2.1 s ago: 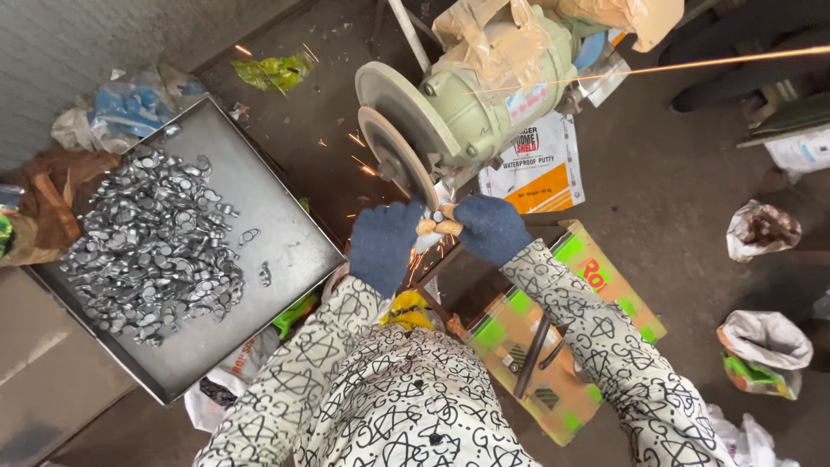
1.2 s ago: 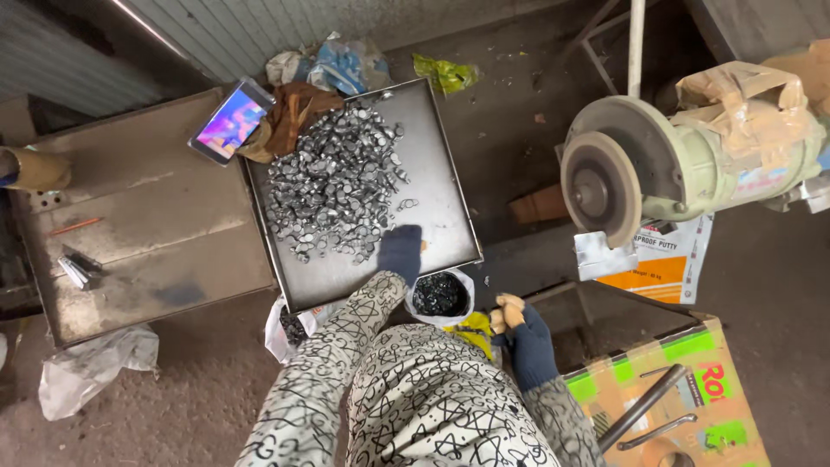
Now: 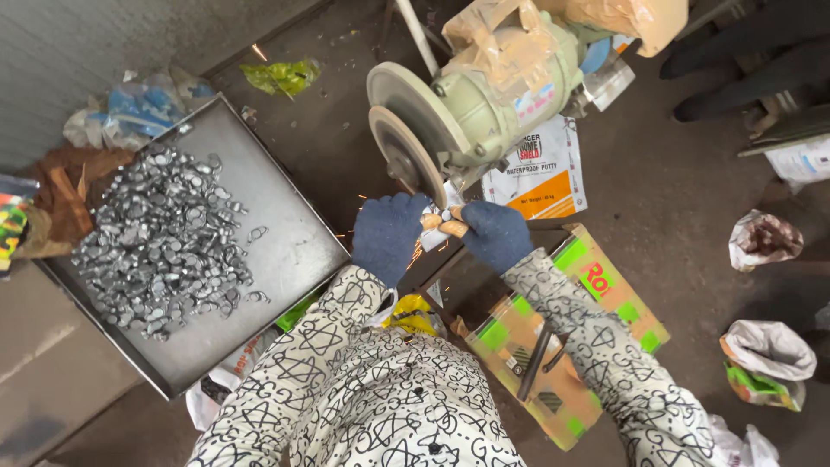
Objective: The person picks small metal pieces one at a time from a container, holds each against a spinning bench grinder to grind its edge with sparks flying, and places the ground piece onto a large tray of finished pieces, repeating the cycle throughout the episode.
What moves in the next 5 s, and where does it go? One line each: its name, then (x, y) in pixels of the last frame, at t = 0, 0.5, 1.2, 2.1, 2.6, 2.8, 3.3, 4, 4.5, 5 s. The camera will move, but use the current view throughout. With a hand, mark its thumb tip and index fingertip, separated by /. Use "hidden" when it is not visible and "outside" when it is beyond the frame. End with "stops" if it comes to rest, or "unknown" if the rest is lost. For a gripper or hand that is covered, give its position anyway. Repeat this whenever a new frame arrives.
small metal piece: (257, 233) (257, 233) (398, 282) (445, 217) hidden hidden hidden hidden hidden hidden
small metal piece: hidden hidden hidden hidden hidden hidden (413, 268) (447, 215) hidden hidden
left hand: (426, 222)/(421, 211) (437, 246)/(424, 235) (385, 280)/(397, 252) (422, 226)/(422, 209) (433, 263)/(429, 252) (324, 227)/(316, 204) (396, 261)/(408, 243) (427, 226)/(424, 213) (436, 250)/(438, 232) (272, 224)/(277, 216)
right hand: (443, 229)/(451, 215) (458, 230)/(461, 215) (397, 297)/(400, 284) (446, 229)/(451, 212) (465, 243)/(460, 236) (422, 294)/(411, 293) (410, 282)/(409, 271) (447, 230)/(456, 214) (458, 233)/(462, 223) (385, 292)/(378, 288)

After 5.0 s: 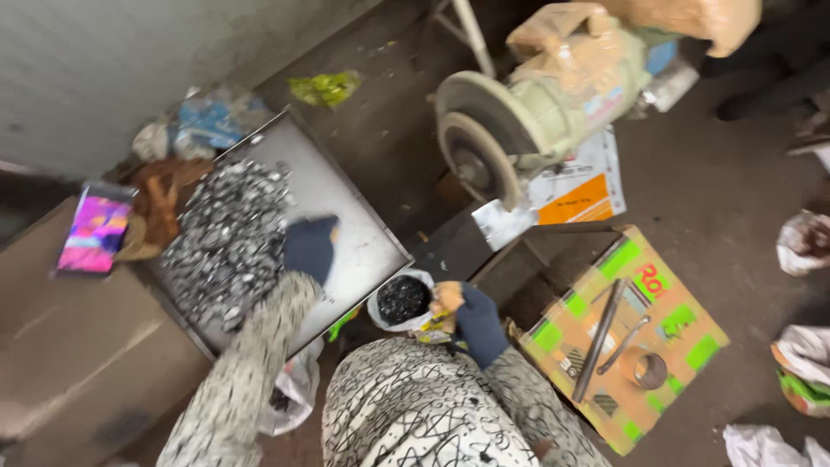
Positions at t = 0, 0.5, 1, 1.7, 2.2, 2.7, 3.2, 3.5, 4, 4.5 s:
small metal piece: hidden (305, 221) (305, 221) (305, 221) (462, 269) (512, 218) (505, 220) hidden hidden hidden
left hand: (337, 227)/(341, 220) (490, 235)/(492, 209) (483, 223)/(483, 209) (433, 254)/(421, 223) (450, 259)/(454, 239) (490, 226)/(487, 214) (490, 231)/(492, 219) (489, 235)/(492, 222) (308, 219)/(310, 211) (342, 284)/(330, 255)
right hand: (448, 291)/(439, 288) (511, 233)/(521, 217) (510, 231)/(519, 218) (486, 283)/(474, 289) (477, 272)/(459, 277) (515, 233)/(526, 220) (517, 226)/(514, 209) (529, 227)/(529, 215) (457, 308)/(445, 306) (454, 289)/(442, 296)

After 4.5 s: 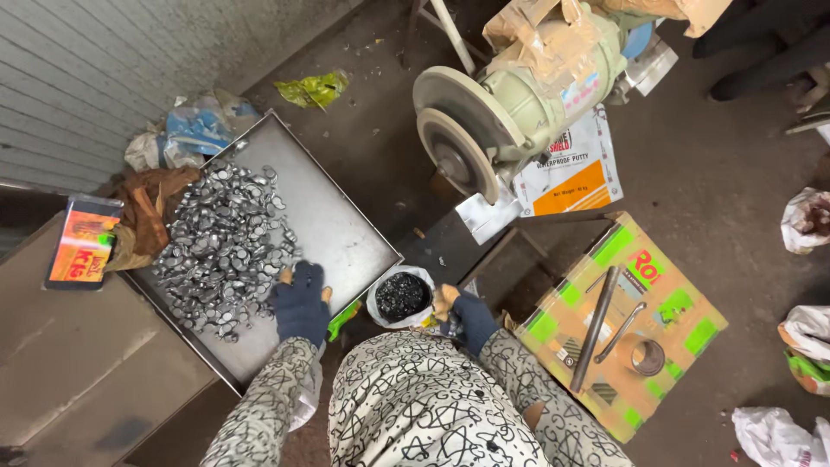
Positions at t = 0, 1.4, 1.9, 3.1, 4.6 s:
left hand: (332, 285)/(318, 256) (474, 227)/(472, 203) (476, 219)/(472, 207) (384, 254)/(384, 229) (474, 225)/(476, 204)
right hand: (444, 284)/(434, 291) (494, 232)/(504, 207) (494, 223)/(499, 208) (465, 290)/(451, 271) (500, 215)/(499, 201)

